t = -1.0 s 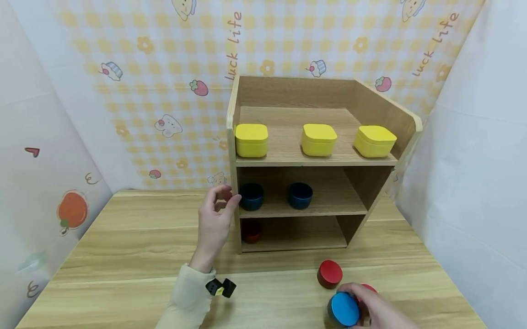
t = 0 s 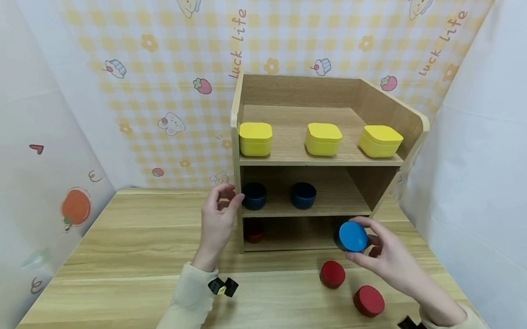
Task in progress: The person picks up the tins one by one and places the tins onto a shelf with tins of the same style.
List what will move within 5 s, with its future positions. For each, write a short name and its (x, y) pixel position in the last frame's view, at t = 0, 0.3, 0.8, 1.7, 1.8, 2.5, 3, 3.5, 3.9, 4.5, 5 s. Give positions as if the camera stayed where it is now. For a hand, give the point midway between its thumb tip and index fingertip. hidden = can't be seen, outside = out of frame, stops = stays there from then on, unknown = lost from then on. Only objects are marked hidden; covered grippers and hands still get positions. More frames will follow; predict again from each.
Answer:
round blue tin: (351, 238) (354, 221) (359, 201) (350, 196) stops
right hand: (346, 240) (350, 222) (356, 201) (350, 195) (350, 195) (351, 194) (357, 197) (348, 217) (334, 249) (345, 280) (361, 296)

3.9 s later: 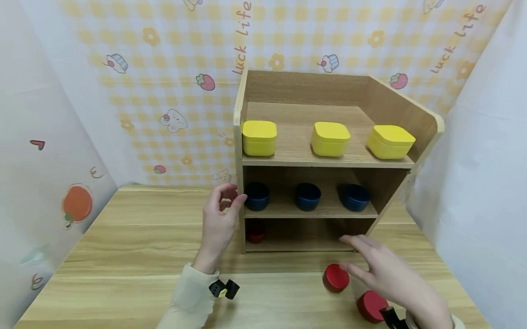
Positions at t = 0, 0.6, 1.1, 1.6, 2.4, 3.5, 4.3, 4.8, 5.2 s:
round red tin: (372, 306) (372, 306) (372, 306) (375, 306) (378, 304) (341, 251) (312, 231) (306, 230) (305, 229)
right hand: (338, 253) (350, 286) (366, 302) (369, 308) (370, 308) (333, 253) (304, 225) (299, 223) (297, 223)

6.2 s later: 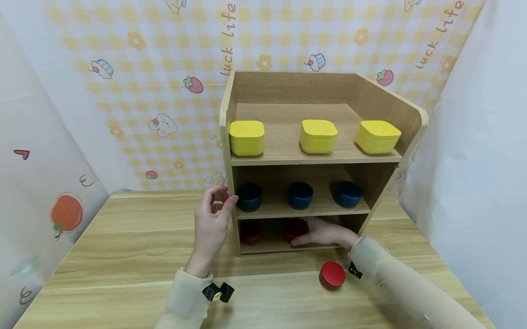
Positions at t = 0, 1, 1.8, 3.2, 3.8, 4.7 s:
round red tin: (332, 275) (332, 275) (332, 275) (329, 276) (329, 265) (333, 238)
right hand: (289, 227) (313, 241) (332, 266) (326, 281) (326, 269) (330, 239)

